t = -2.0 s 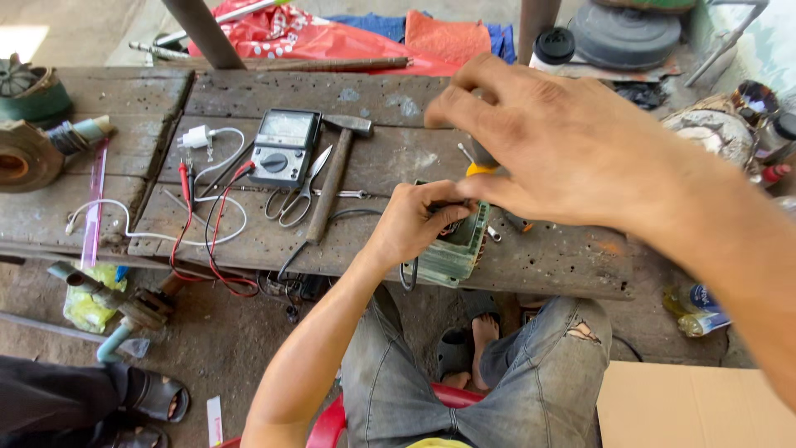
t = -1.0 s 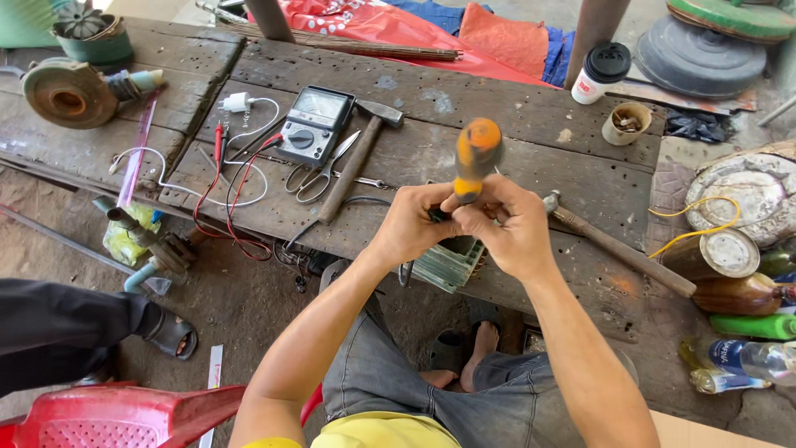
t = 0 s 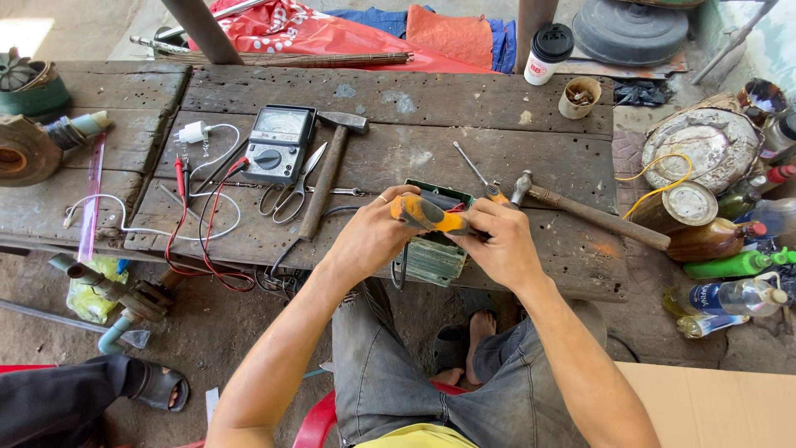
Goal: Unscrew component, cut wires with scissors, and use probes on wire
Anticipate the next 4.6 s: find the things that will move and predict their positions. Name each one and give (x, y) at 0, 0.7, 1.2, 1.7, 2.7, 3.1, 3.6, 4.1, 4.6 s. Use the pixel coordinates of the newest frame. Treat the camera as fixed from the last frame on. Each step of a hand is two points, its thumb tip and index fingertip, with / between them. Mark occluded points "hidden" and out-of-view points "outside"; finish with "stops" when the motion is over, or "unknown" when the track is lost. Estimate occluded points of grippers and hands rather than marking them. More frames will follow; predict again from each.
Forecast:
large orange and gray screwdriver: (440, 219) (431, 180) (425, 173) (424, 174) (419, 172) (458, 145) (452, 164) (547, 98) (483, 183)
left hand: (428, 221)/(425, 230) (442, 234)/(439, 217) (441, 217)/(445, 220) (437, 210)/(443, 216) (431, 206)/(437, 209) (392, 179)/(397, 166) (437, 232)/(433, 182) (432, 204)/(429, 193) (421, 221)/(424, 204)
right hand: (447, 225)/(450, 226) (449, 206)/(454, 205) (440, 218)/(442, 211) (448, 214)/(444, 208) (440, 210)/(443, 197) (472, 177)/(476, 170) (473, 184)/(473, 178) (511, 116)/(532, 78) (442, 190)/(461, 177)

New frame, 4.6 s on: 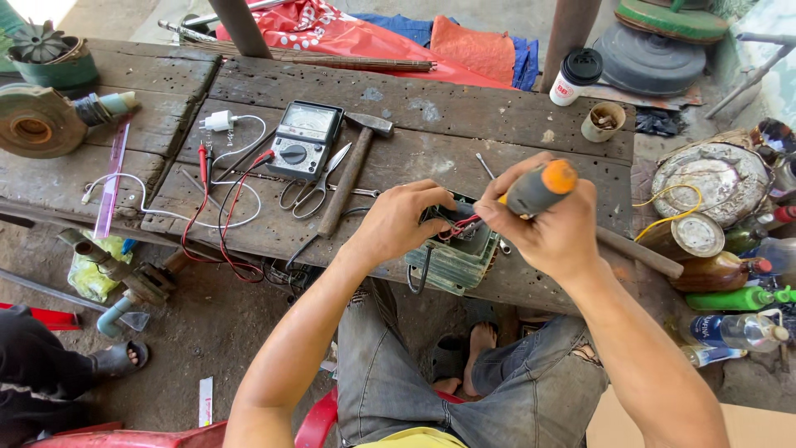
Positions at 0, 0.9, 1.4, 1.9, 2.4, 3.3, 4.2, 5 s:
large orange and gray screwdriver: (525, 195) (523, 172) (506, 175) (487, 184) (487, 179) (487, 175) (498, 176) (502, 173)
left hand: (447, 227)/(452, 211) (445, 237)/(451, 216) (435, 222)/(442, 217) (441, 223)/(443, 217) (441, 219)/(436, 219) (444, 219)/(442, 217) (445, 222)/(447, 217) (481, 220)/(486, 204)
right hand: (484, 198)/(503, 187) (483, 178)/(492, 170) (464, 199)/(495, 115) (463, 175)/(521, 148) (470, 170)/(511, 135) (466, 169)/(501, 138) (481, 163)/(480, 124) (464, 198)/(477, 164)

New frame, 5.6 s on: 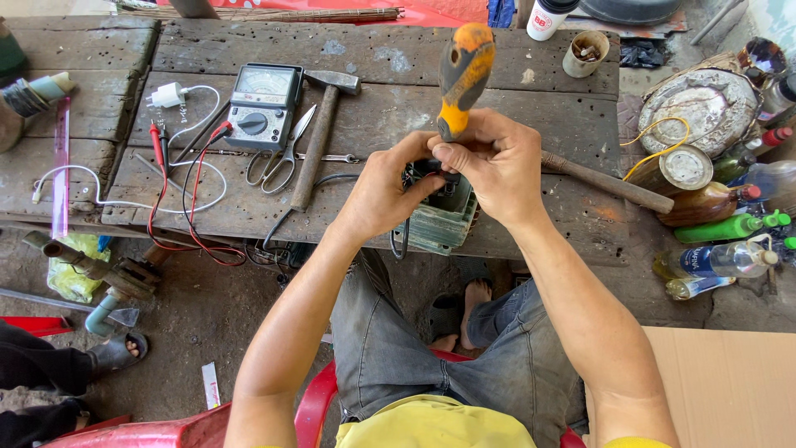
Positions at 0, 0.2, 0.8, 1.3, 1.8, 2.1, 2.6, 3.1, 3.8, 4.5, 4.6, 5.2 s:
large orange and gray screwdriver: (456, 106) (471, 124) (458, 99) (443, 114) (454, 122) (435, 140) (470, 106) (436, 117) (425, 115) (424, 119) (419, 123) (417, 106)
left hand: (447, 177)/(451, 149) (452, 175)/(441, 168) (433, 187)/(433, 166) (441, 174)/(445, 169) (446, 189)/(434, 171) (432, 192)/(442, 172) (418, 186)/(439, 174) (414, 186)/(427, 170) (414, 175)/(422, 173) (418, 172)/(437, 149) (430, 172)/(434, 169) (437, 162)/(403, 166)
right hand: (434, 145)/(441, 120) (428, 154)/(432, 130) (433, 143)/(446, 131) (436, 144)/(427, 144) (428, 154)/(436, 146) (423, 169)/(433, 152) (452, 138)/(446, 145) (420, 147)/(423, 154) (407, 148)/(421, 140) (455, 114)/(426, 126) (427, 147)/(372, 88) (412, 163)/(412, 57)

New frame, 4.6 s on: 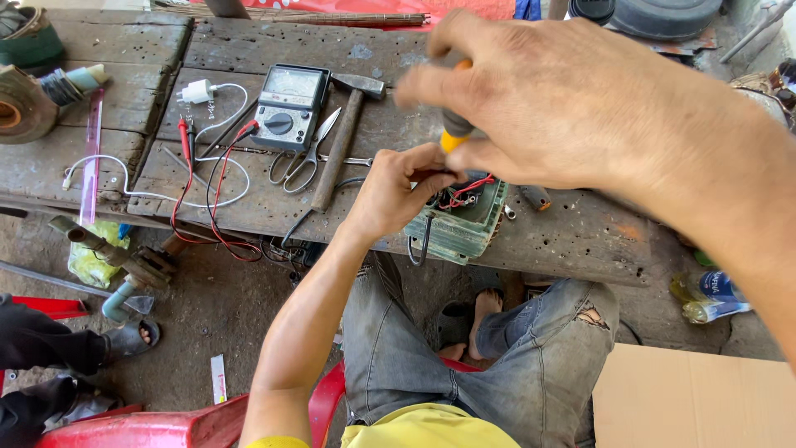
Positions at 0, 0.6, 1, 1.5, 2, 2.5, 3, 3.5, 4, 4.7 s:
large orange and gray screwdriver: (454, 129) (450, 112) (455, 105) (445, 108) (448, 111) (494, 73) (412, 127) (424, 109) (482, 141) (473, 145)
left hand: (457, 178)/(460, 175) (464, 169)/(430, 171) (447, 177)/(446, 169) (434, 192)/(437, 177) (430, 197)/(426, 198) (433, 195)/(422, 193) (429, 177)/(424, 180) (441, 184)/(435, 189) (441, 172)/(448, 169) (441, 184)/(444, 167)
right hand: (460, 154)/(409, 92) (442, 169)/(449, 63) (441, 147)/(448, 125) (437, 153)/(436, 145) (447, 148)/(437, 147) (463, 128)/(457, 137) (435, 170)/(438, 165) (436, 145)/(439, 146) (486, 167)/(493, 165) (504, 139)/(497, 130)

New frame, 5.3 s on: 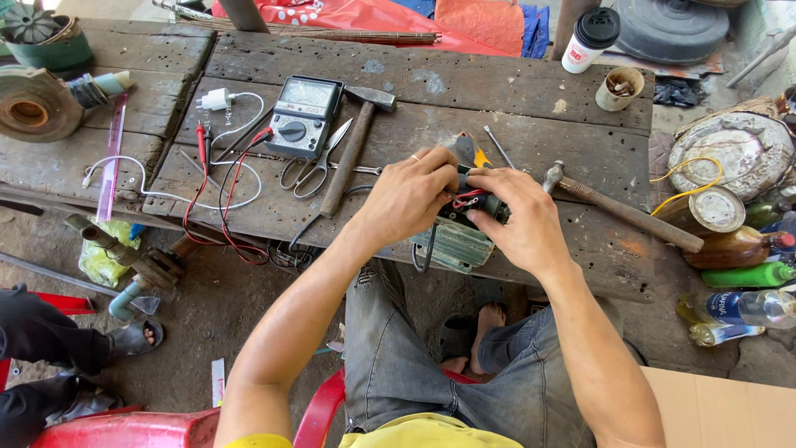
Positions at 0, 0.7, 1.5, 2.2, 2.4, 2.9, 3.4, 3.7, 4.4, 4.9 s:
large orange and gray screwdriver: (478, 157) (478, 157) (478, 157) (478, 157) (478, 157) (478, 157) (478, 157) (510, 133) (507, 134) (496, 110)
small orange-handled screwdriver: (502, 152) (502, 152) (522, 179) (532, 159) (503, 153) (590, 118) (531, 167) (483, 149) stops
right hand: (470, 213)/(468, 178) (482, 205)/(483, 200) (525, 210)/(542, 189) (540, 131)/(555, 95) (516, 119)/(523, 85) (596, 133)/(616, 125) (522, 198)/(522, 195) (521, 179)/(528, 180) (496, 174)/(499, 169) (481, 154)/(490, 153)

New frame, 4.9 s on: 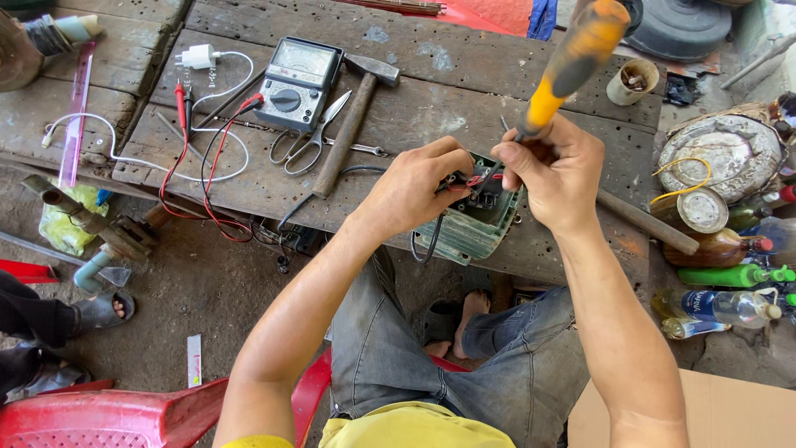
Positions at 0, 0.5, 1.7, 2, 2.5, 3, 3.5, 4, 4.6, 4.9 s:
large orange and gray screwdriver: (547, 97) (522, 122) (558, 132) (577, 122) (569, 133) hidden (610, 156) (587, 194) stops
black capacitor with red wires: (490, 179) (490, 179) (490, 179) (490, 179) (490, 179) (490, 179) (482, 179) (481, 173) (568, 119) (582, 159)
left hand: (467, 190)/(464, 179) (470, 187)/(466, 178) (462, 192)/(460, 183) (468, 196)/(467, 184) (466, 188)/(464, 177) (467, 184)/(460, 178) (470, 164)/(464, 161) (464, 161)/(473, 146) (470, 187)/(471, 161) (456, 164)/(464, 161)
right hand: (498, 142)/(507, 142) (474, 157)/(478, 152) (489, 153)/(487, 142) (502, 145)/(495, 148) (494, 152)/(480, 150) (577, 160)/(560, 156) (547, 181)/(552, 181) (539, 180)/(546, 169) (574, 124)/(576, 78) (589, 159)/(563, 135)

